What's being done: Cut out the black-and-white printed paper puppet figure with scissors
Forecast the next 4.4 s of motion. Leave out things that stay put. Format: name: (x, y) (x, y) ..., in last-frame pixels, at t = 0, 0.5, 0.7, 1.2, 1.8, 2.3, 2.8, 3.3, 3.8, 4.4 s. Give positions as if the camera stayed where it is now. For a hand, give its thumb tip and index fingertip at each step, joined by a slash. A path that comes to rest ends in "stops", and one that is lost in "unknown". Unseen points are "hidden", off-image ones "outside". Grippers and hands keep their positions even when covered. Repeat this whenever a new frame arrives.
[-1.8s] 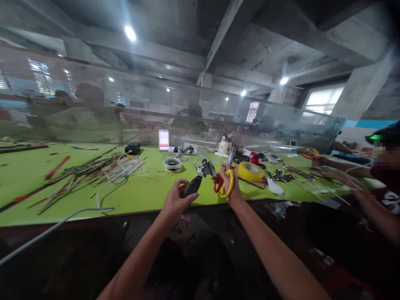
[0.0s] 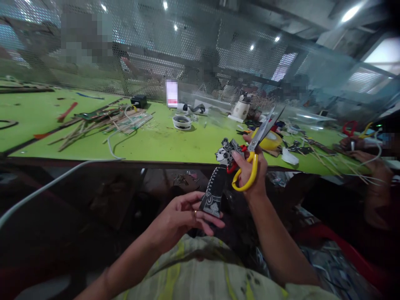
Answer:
yellow and red handled scissors: (250, 155) (249, 156) (250, 156) (250, 158) (245, 164) (246, 167) (241, 167) (239, 173) (230, 175) (243, 174)
black-and-white printed paper puppet figure: (219, 175) (221, 178) (222, 179) (220, 180) (214, 183) (211, 182) (211, 182) (208, 192) (202, 199) (207, 197)
left hand: (204, 225)/(218, 203) (214, 226)/(225, 209) (214, 227)/(225, 211) (205, 201)/(223, 214) (215, 210)/(215, 217) (209, 205)/(206, 210) (202, 204)/(202, 211) (205, 213)/(207, 217) (205, 196)/(214, 192) (208, 196)/(220, 191)
right hand: (233, 152)/(244, 137) (233, 154)/(242, 141) (233, 154)/(242, 140) (234, 155)/(242, 142) (228, 161)/(237, 146) (229, 164)/(236, 149) (226, 164)/(233, 152) (221, 171)/(225, 160) (213, 174)/(213, 164) (225, 173)/(228, 159)

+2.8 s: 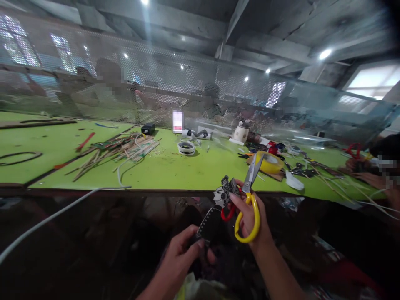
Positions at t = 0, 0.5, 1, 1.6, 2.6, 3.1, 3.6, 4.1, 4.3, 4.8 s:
yellow and red handled scissors: (246, 196) (244, 203) (236, 206) (249, 204) (243, 198) (242, 192) (241, 232) (233, 244) (233, 245) (233, 248)
black-and-white printed paper puppet figure: (216, 211) (215, 222) (208, 231) (214, 231) (213, 226) (210, 219) (201, 207) (206, 205) stops
left hand: (208, 238)/(208, 247) (212, 251)/(214, 255) (211, 229)/(220, 224) (215, 230)/(226, 224) (207, 231)/(219, 233) (207, 225)/(218, 225) (199, 206)/(209, 201) (201, 204)/(212, 200) (198, 200)/(213, 200) (209, 210)/(215, 204)
right hand: (231, 194)/(237, 180) (227, 201)/(230, 188) (219, 205)/(218, 193) (231, 203)/(233, 188) (227, 198)/(230, 182) (228, 189)/(230, 178) (226, 225)/(229, 207) (212, 240)/(223, 216) (212, 242)/(224, 217) (213, 245)/(223, 221)

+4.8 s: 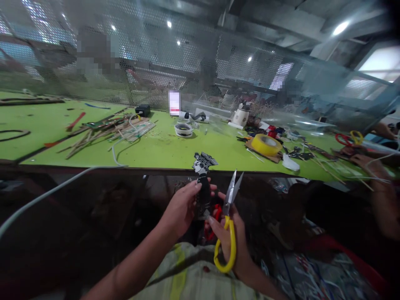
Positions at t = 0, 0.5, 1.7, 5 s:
yellow and red handled scissors: (227, 219) (248, 202) (263, 204) (230, 223)
black-and-white printed paper puppet figure: (203, 183) (211, 184) (215, 183) (211, 189)
left hand: (204, 185)/(211, 181) (210, 195)/(217, 192) (215, 197)/(218, 195) (214, 194)/(209, 202)
right hand: (208, 216)/(218, 196) (232, 196)/(235, 182) (239, 195)/(255, 177) (231, 233)/(208, 213)

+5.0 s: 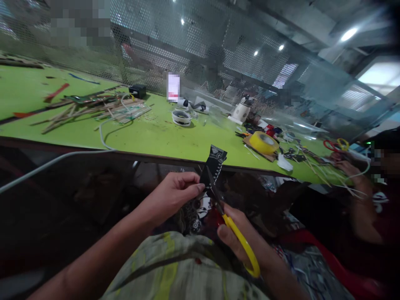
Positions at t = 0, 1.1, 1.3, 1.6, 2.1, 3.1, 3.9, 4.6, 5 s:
yellow and red handled scissors: (226, 218) (231, 214) (243, 199) (250, 176) (261, 174) (262, 176) (221, 216) (217, 210) (217, 211)
black-and-white printed paper puppet figure: (208, 182) (205, 185) (207, 186) (209, 194) (211, 179) (209, 172) (203, 170) (201, 174) (201, 174)
left hand: (211, 188)/(204, 196) (205, 189)/(202, 198) (205, 190)/(204, 200) (210, 196)/(209, 205) (183, 175)/(197, 177) (206, 174)/(206, 181) (208, 171)/(205, 178) (209, 176)/(208, 183) (208, 176)/(208, 178)
right hand: (227, 230)/(202, 206) (225, 213)/(211, 204) (240, 184)/(234, 177) (232, 171)/(238, 157) (238, 164)/(251, 152) (238, 166)/(255, 152) (212, 224)/(205, 201) (205, 218)/(199, 193) (202, 218)/(200, 192)

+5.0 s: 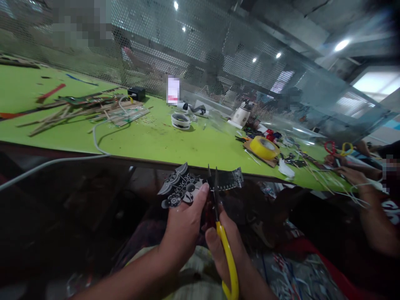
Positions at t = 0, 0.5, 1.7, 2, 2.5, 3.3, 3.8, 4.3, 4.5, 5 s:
yellow and red handled scissors: (219, 225) (219, 226) (220, 226) (220, 226) (220, 226) (219, 226) (221, 224) (229, 226) (234, 226) (234, 223)
black-and-white printed paper puppet figure: (201, 182) (201, 184) (199, 184) (199, 184) (199, 185) (200, 184) (202, 186) (202, 192) stops
left hand: (209, 185)/(209, 187) (210, 186)/(209, 193) (210, 186)/(209, 198) (209, 187)/(209, 198) (210, 186)/(209, 192) (201, 186)/(203, 192) (175, 180)/(174, 172) (189, 202)/(191, 199) (197, 199)/(198, 200) (206, 196)/(205, 203)
right hand: (203, 233)/(200, 202) (207, 232)/(202, 200) (212, 230)/(200, 207) (211, 229)/(200, 208) (211, 229)/(200, 210) (209, 232)/(199, 212) (211, 228)/(204, 213) (217, 236)/(208, 219) (225, 241)/(213, 224) (235, 232)/(208, 217)

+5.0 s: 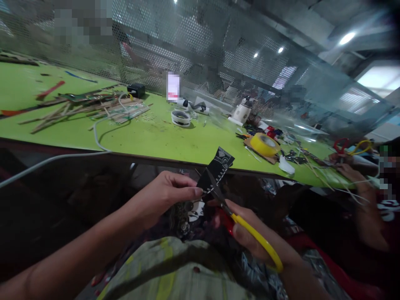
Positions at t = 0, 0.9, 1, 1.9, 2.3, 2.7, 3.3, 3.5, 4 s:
right hand: (234, 225)/(208, 211) (226, 227)/(204, 204) (229, 226)/(205, 209) (227, 227)/(206, 214) (223, 231)/(212, 224) (221, 231)/(221, 230) (223, 230)/(219, 231) (222, 231)/(217, 229) (222, 230)/(214, 227)

